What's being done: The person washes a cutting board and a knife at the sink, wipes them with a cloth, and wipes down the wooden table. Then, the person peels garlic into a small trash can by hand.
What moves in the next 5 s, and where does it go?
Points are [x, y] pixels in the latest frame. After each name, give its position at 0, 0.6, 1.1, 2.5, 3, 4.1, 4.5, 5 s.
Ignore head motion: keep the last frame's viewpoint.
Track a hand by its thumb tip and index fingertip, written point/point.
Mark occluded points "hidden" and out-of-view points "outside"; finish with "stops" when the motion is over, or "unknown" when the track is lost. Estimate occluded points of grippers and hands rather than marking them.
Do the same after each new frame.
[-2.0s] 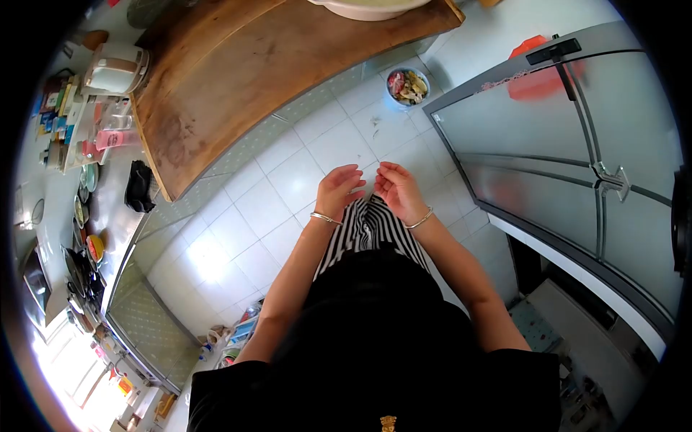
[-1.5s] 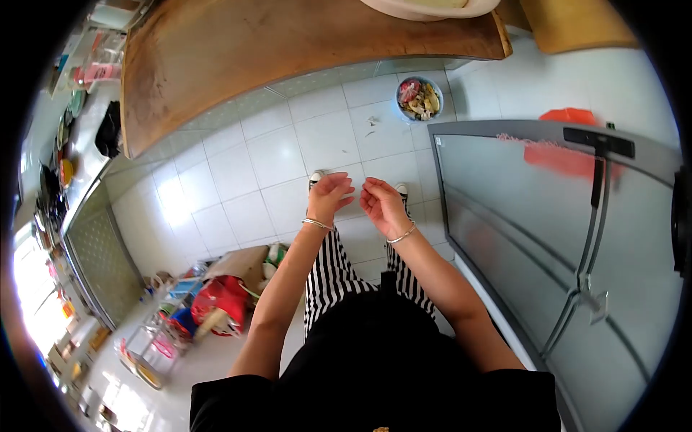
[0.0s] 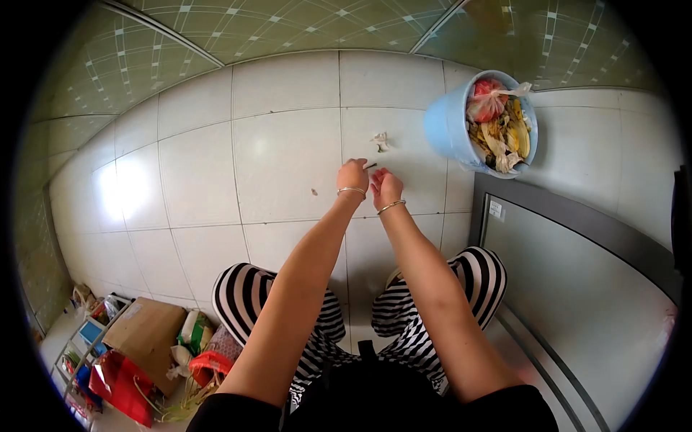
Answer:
dark green vegetable scrap: [370, 165] [404, 165] hidden hidden hidden hidden hidden hidden
left hand: [364, 168]/[364, 161] [405, 171]/[402, 167] [490, 151]/[491, 139] [440, 167]/[436, 158] [519, 158]/[515, 152] [438, 182]/[440, 176] [453, 209]/[460, 203] [511, 142]/[513, 136]
right hand: [381, 175]/[380, 166] [409, 177]/[409, 163] [517, 177]/[519, 160] [442, 182]/[440, 160] [536, 174]/[536, 150] [444, 185]/[441, 184] [462, 213]/[462, 198] [530, 169]/[529, 159]

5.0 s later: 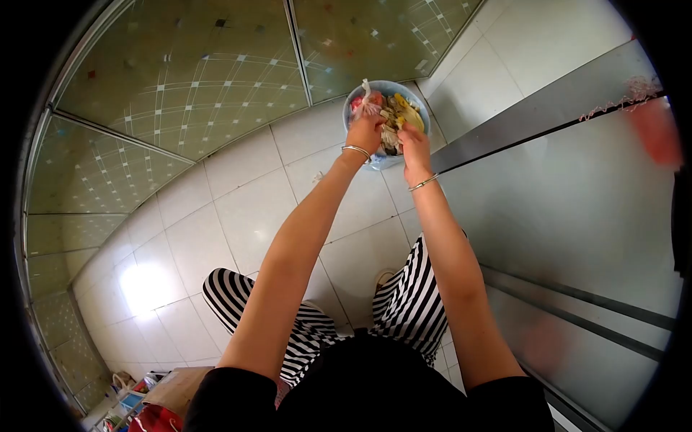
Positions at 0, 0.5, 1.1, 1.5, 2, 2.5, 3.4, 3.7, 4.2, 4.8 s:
left hand: [380, 126]/[382, 122] [312, 187]/[310, 184] [321, 191]/[322, 189] [375, 127]/[375, 119] [306, 179]/[304, 171] [324, 171]/[321, 165] [377, 116]/[374, 106] [339, 130]/[337, 116] unknown
right hand: [399, 135]/[395, 129] [335, 184]/[331, 176] [326, 194]/[325, 187] [381, 134]/[376, 121] [323, 171]/[321, 160] [326, 170]/[325, 163] [402, 110]/[401, 109] [371, 111]/[368, 109] unknown

